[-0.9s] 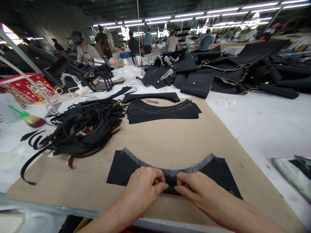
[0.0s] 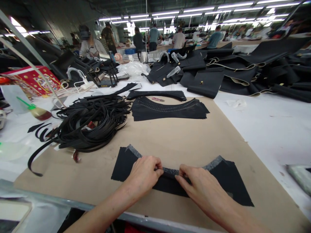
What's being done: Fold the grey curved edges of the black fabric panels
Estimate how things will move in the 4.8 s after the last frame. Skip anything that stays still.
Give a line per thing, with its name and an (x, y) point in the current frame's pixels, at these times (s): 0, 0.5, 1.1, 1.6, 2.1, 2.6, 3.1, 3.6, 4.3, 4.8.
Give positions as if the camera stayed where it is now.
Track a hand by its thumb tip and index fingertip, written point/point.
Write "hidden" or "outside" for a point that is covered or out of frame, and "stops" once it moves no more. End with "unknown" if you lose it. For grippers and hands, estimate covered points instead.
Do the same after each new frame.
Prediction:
black fabric panel with grey curved edge: (170, 184) (170, 184) (170, 184) (179, 184) (179, 184) (179, 183) (178, 183) (176, 181) stops
narrow black fabric strip: (169, 176) (167, 175) (168, 179) (180, 196) (180, 196) (180, 197) (180, 196) (179, 184) (176, 174) (173, 174)
left hand: (161, 171)/(161, 174) (159, 170)/(159, 172) (161, 175)/(165, 173) (169, 189)/(179, 179) (169, 191)/(175, 175) (169, 191)/(175, 175) (168, 192)/(172, 177) (167, 180)/(167, 182) (165, 171)/(167, 173) (162, 170)/(165, 172)
right hand: (180, 174)/(182, 181) (178, 172)/(179, 180) (181, 178)/(181, 183) (193, 195)/(184, 177) (195, 198)/(189, 177) (195, 197)/(190, 182) (196, 197)/(190, 180) (192, 183)/(196, 193) (190, 172)/(192, 181) (186, 172)/(188, 180)

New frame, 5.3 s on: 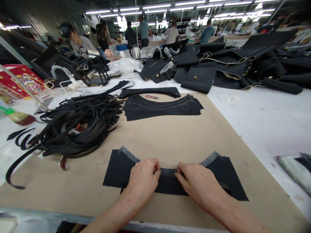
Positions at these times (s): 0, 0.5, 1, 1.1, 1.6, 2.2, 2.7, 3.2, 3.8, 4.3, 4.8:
narrow black fabric strip: (168, 174) (169, 174) (174, 175) (171, 174) (170, 173) (168, 175) (169, 176) (170, 175) (171, 175) (198, 176) (174, 179)
left hand: (156, 172)/(157, 174) (162, 183)/(180, 179) (161, 190)/(180, 181) (159, 189)/(176, 179) (164, 189)/(182, 177) (178, 191)/(194, 176) (187, 187)/(197, 174) (188, 183)/(200, 173) (189, 183)/(201, 173) unknown
right hand: (180, 172)/(182, 179) (183, 179)/(183, 174) (199, 175)/(203, 179) (205, 173)/(209, 178) (203, 169)/(206, 175) (199, 171)/(204, 170) (221, 163)/(221, 163) (217, 162)/(221, 162) (224, 158)/(223, 160) (230, 162)/(227, 161) (211, 190)/(199, 186)

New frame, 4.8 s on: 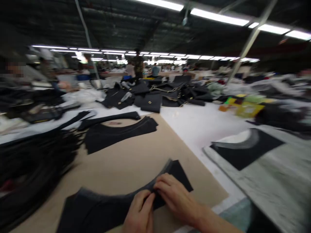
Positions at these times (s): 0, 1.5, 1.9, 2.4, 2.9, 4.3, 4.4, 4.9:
black fabric panel with grey curved edge: (135, 206) (135, 206) (135, 206) (135, 206) (135, 206) (135, 206) (135, 206) (129, 210)
left hand: (143, 208)/(150, 198) (94, 202)/(94, 201) (95, 201)/(95, 200) (91, 201)/(89, 197) (82, 198)/(84, 195) (80, 202)/(85, 200) (78, 206)/(85, 201) (77, 199)/(86, 187)
right hand: (161, 193)/(153, 194) (141, 210)/(125, 204) (140, 208)/(124, 205) (120, 214)/(104, 204) (120, 215)/(104, 204) (117, 214)/(102, 206) (116, 215)/(102, 207) (90, 205)/(90, 192)

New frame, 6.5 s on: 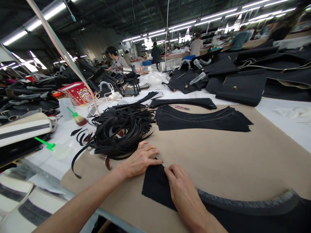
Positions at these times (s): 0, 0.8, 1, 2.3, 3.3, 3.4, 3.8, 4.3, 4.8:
black fabric panel with grey curved edge: (214, 214) (214, 212) (213, 211) (219, 219) (226, 219) (228, 220) (228, 220) (221, 217) (220, 218)
narrow black fabric strip: (215, 205) (215, 204) (213, 204) (222, 209) (230, 210) (231, 211) (232, 210) (224, 206) (223, 207)
left hand: (153, 160)/(163, 164) (148, 170)/(160, 168) (148, 171)/(160, 168) (147, 171)/(159, 170) (168, 178)/(178, 180) (167, 179)/(179, 181) (166, 185)/(183, 184) (185, 191)/(199, 191) (189, 197)/(201, 196)
right hand: (173, 179)/(163, 174) (171, 178)/(160, 165) (169, 176)/(159, 163) (172, 182)/(168, 164) (188, 186)/(182, 188) (191, 189)/(185, 190) (199, 194)/(193, 197) (203, 196)/(198, 197) (211, 202)/(208, 206)

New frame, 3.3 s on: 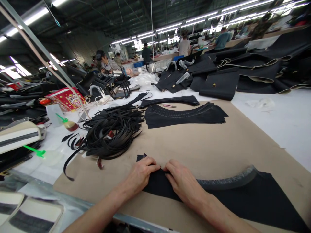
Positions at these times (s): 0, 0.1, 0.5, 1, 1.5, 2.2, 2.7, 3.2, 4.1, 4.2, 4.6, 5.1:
black fabric panel with grey curved edge: (199, 195) (200, 195) (201, 195) (196, 194) (196, 195) (200, 198) (201, 201) (198, 211) (204, 213) (205, 215) (209, 218) (211, 220)
narrow black fabric strip: (202, 187) (202, 187) (203, 187) (197, 185) (197, 185) (200, 188) (200, 191) (199, 200) (205, 202) (205, 203) (209, 205) (211, 208)
left hand: (153, 168)/(162, 170) (153, 170)/(163, 170) (151, 175)/(166, 172) (167, 177)/(178, 176) (170, 181)/(181, 179) (177, 186)/(187, 181) (189, 203)/(196, 190) (187, 200)/(195, 191) (193, 198)/(205, 199) (194, 198)/(207, 200) (196, 217)/(207, 202) (200, 222)/(211, 205)
right hand: (170, 173)/(165, 175) (172, 175)/(167, 177) (179, 178)/(174, 182) (182, 179)/(178, 181) (188, 183)/(185, 186) (204, 188)/(203, 195) (203, 191)/(205, 198) (202, 200)/(199, 201) (213, 204)/(207, 203) (214, 204)/(209, 205) (218, 207)/(218, 214) (222, 209)/(223, 217)

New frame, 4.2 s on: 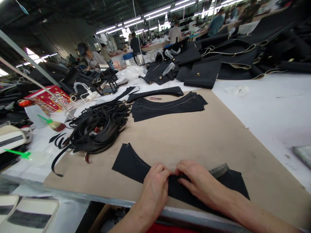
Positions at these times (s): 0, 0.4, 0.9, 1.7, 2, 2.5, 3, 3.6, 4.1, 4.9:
left hand: (166, 176)/(177, 176) (166, 190)/(176, 178) (169, 194)/(179, 180) (150, 181)/(147, 162) (142, 173)/(141, 158) (148, 174)/(150, 157) (175, 179)/(184, 177) (179, 179)/(188, 182) (180, 186)/(189, 177) (193, 203)/(201, 189)
right hand: (182, 179)/(178, 180) (185, 181)/(184, 186) (187, 182)/(187, 188) (185, 183)/(186, 190) (185, 183)/(185, 190) (184, 181)/(182, 183) (189, 180)/(186, 180) (196, 182)/(195, 187) (208, 186)/(206, 191) (210, 187)/(211, 191)

